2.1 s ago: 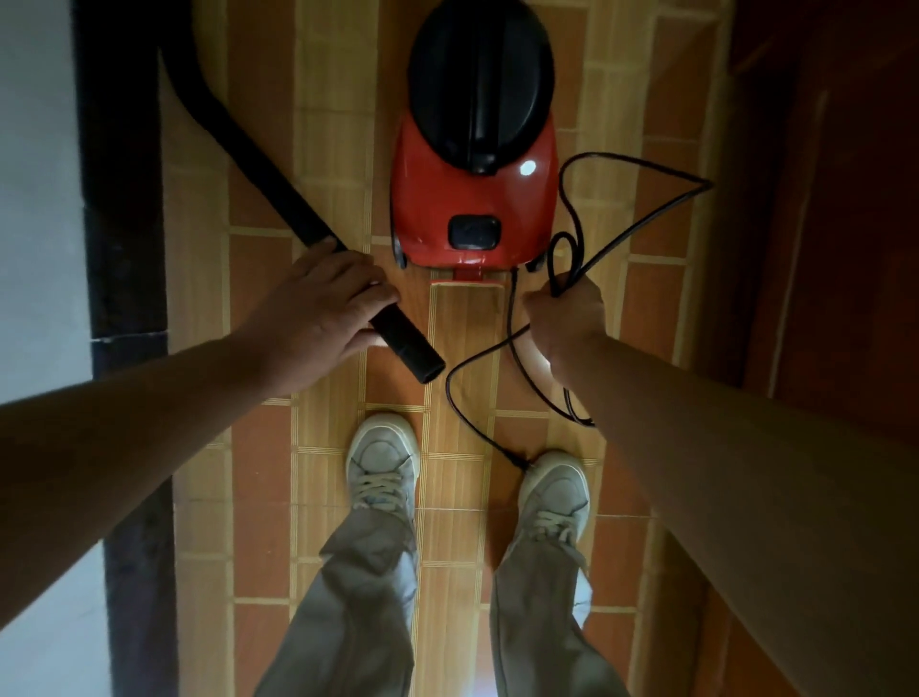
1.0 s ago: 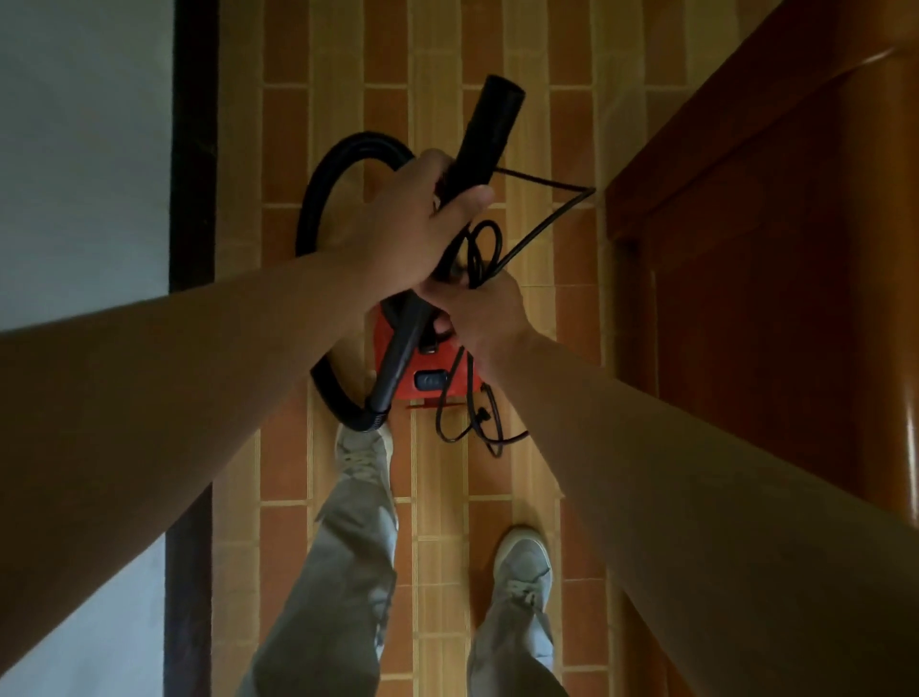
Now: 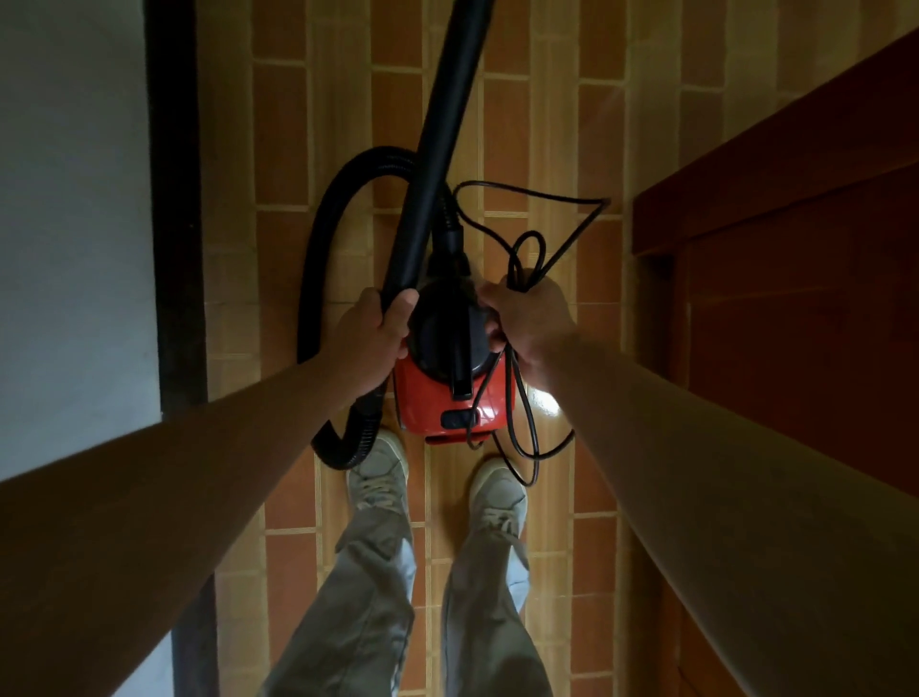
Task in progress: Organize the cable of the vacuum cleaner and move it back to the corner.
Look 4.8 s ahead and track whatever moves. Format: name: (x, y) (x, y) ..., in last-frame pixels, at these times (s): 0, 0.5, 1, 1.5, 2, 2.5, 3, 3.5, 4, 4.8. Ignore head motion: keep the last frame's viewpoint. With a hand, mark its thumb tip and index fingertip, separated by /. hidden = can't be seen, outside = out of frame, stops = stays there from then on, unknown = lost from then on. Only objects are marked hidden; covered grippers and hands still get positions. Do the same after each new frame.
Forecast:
red and black vacuum cleaner: (451, 356) (451, 356) (446, 384) (464, 394) (664, 416) hidden hidden hidden hidden hidden
black vacuum hose with tube: (409, 251) (414, 275) (421, 282) (434, 285) outside hidden hidden hidden hidden hidden
black power cord: (520, 295) (494, 312) (476, 330) (494, 329) outside hidden hidden hidden hidden hidden
left hand: (411, 291)/(402, 321) (425, 297)/(429, 323) (433, 296)/(431, 311) (446, 308)/(447, 352) unknown
right hand: (478, 286)/(486, 301) (467, 306)/(462, 304) (437, 314)/(431, 333) (456, 317)/(441, 345) outside unknown

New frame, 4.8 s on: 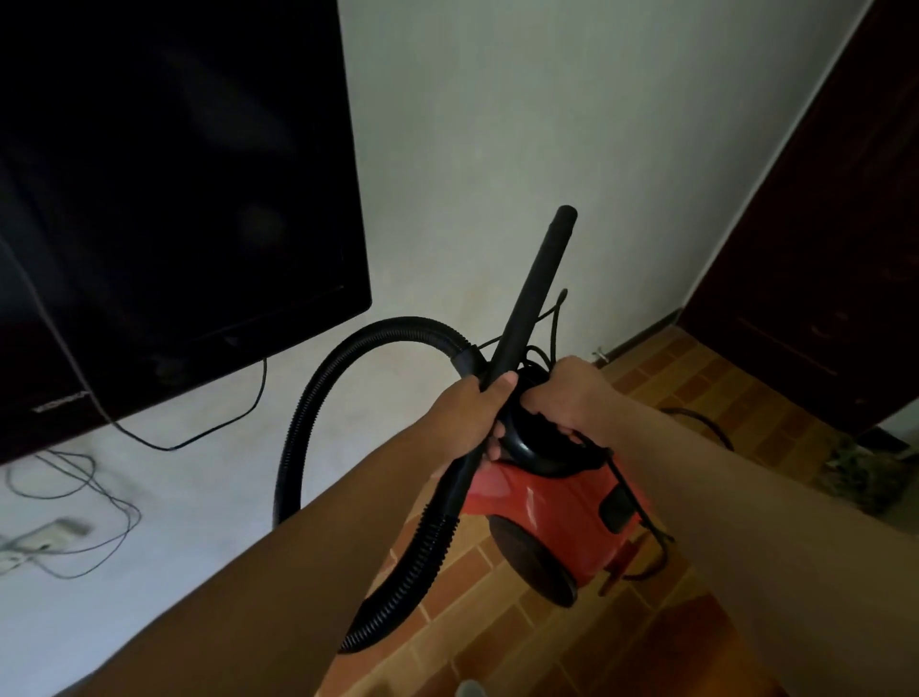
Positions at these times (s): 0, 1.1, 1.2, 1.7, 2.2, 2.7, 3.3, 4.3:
red and black vacuum cleaner: (549, 486) (372, 636) (349, 649) outside outside outside hidden hidden
black vacuum hose with tube: (500, 366) (266, 562) (228, 589) outside outside hidden hidden hidden
black power cord: (560, 377) (330, 525) (299, 541) outside outside outside hidden hidden
left hand: (513, 374)/(506, 411) (279, 571)/(284, 605) (244, 594)/(250, 628) outside outside unknown
right hand: (535, 402)/(546, 414) (321, 573)/(341, 566) (288, 595)/(311, 583) outside outside outside unknown

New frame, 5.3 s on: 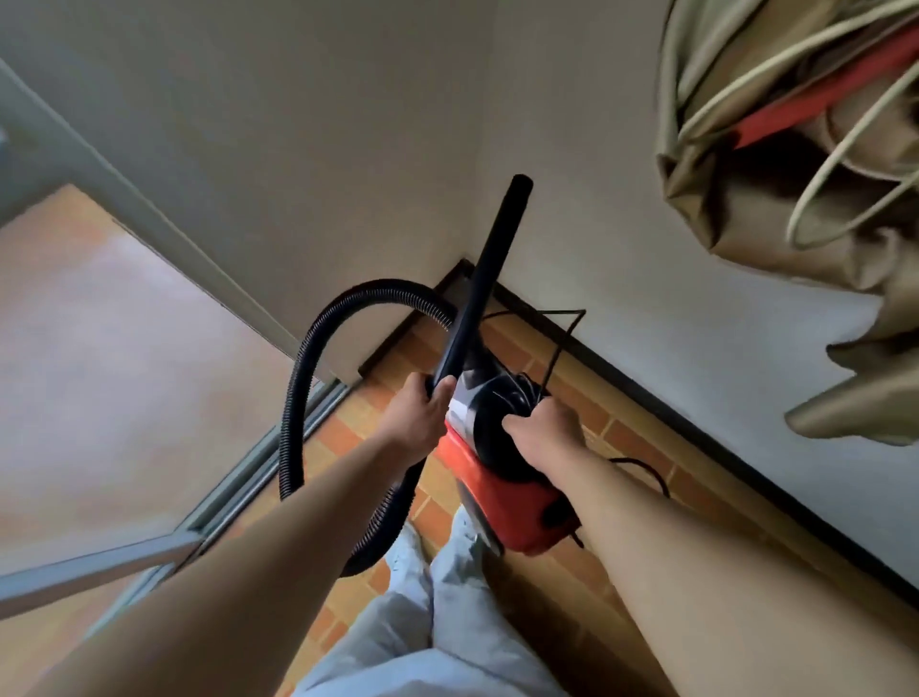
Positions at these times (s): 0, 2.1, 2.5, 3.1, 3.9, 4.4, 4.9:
red and black vacuum cleaner: (503, 467) (463, 351) (468, 354) stops
black vacuum hose with tube: (452, 359) (465, 320) (469, 323) (475, 331) stops
black power cord: (534, 400) (485, 332) (490, 336) (483, 354) (472, 368) (473, 374) (475, 385)
left hand: (451, 375)/(439, 397) (453, 328)/(453, 335) (460, 328)/(457, 336) (465, 337)/(463, 338) (457, 358)/(463, 351) (454, 370)/(462, 353) (448, 372)/(458, 357)
right hand: (504, 421)/(519, 420) (471, 317)/(472, 332) (482, 331)/(484, 331) (484, 335)/(481, 343) (477, 358)/(480, 363) (477, 359)/(486, 359) (479, 378)/(482, 384)

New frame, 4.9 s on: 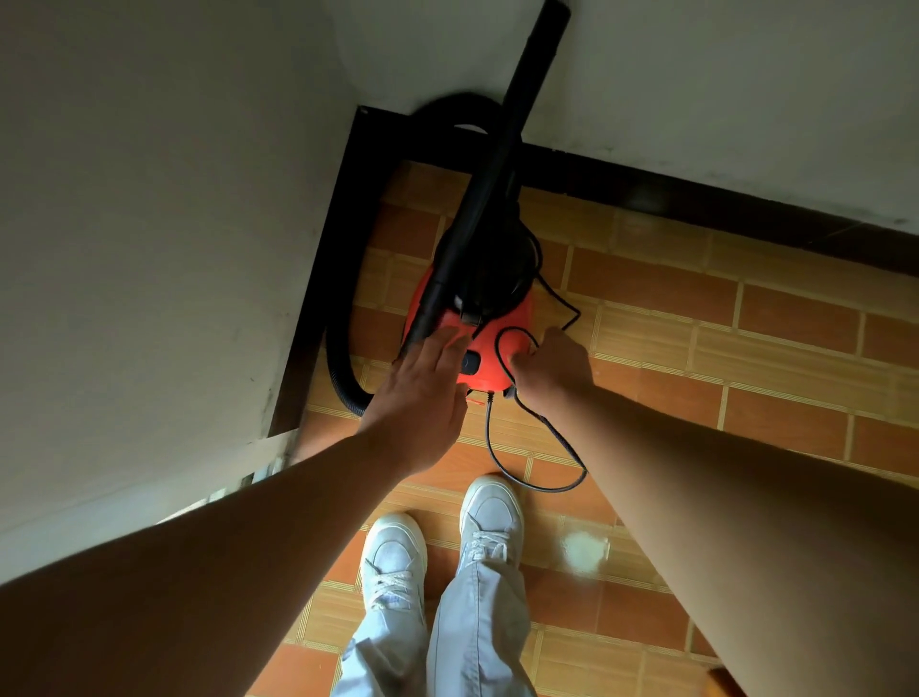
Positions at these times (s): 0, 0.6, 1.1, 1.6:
black power cord: (524, 366) (552, 358) (550, 315) (553, 316)
left hand: (461, 380)/(465, 332) (480, 404)/(486, 370) (505, 395)/(523, 366) (530, 406)/(536, 378)
right hand: (526, 350)/(536, 357) (571, 329)/(574, 350) (563, 253)/(556, 231) (559, 298)/(565, 278)

